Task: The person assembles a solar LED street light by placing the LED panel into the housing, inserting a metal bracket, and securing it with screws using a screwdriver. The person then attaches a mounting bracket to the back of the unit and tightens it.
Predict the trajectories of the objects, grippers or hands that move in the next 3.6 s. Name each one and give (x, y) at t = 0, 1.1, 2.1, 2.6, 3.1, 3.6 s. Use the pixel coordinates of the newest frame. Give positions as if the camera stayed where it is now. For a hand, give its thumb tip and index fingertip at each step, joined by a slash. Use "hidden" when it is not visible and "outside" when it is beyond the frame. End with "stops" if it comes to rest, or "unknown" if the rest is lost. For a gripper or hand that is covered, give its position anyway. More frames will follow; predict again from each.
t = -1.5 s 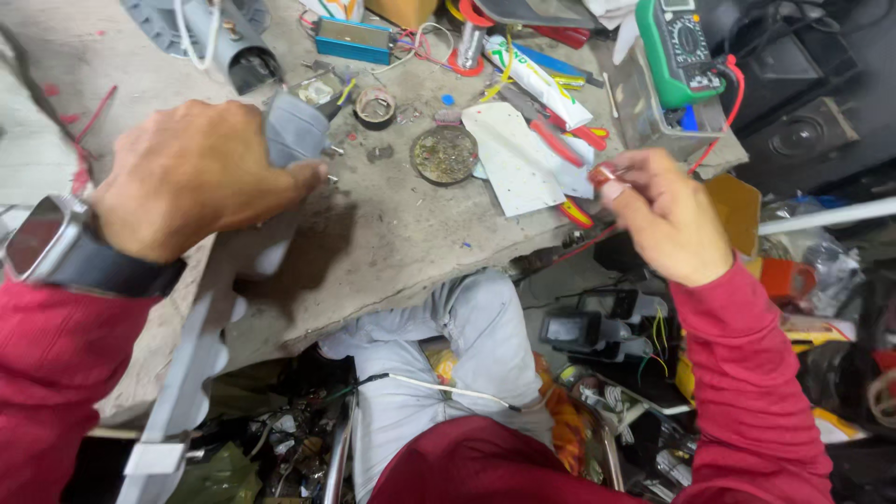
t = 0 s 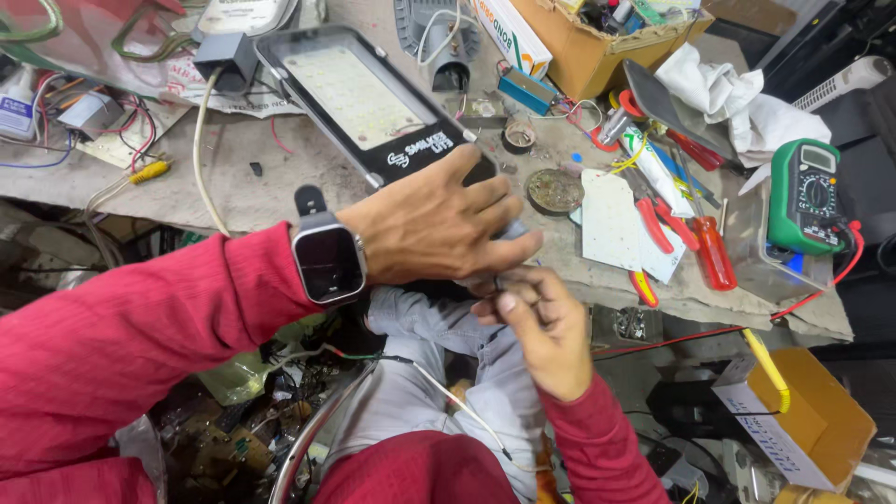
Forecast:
grey LED street light housing: (375, 119) (351, 151) stops
black lamp cable with coloured wires: hidden (374, 211) (346, 207) (356, 216) (355, 211) (348, 212)
left hand: (479, 246)/(530, 218) (293, 135)/(283, 151) (335, 222)/(333, 213) (351, 243)/(340, 215) (346, 244)/(342, 230) (331, 252)/(321, 236)
right hand: (509, 289)/(500, 271) (421, 238)/(417, 231) (414, 223)/(421, 219) (358, 229)/(363, 235) (361, 227)/(371, 222) (389, 230)/(387, 225)

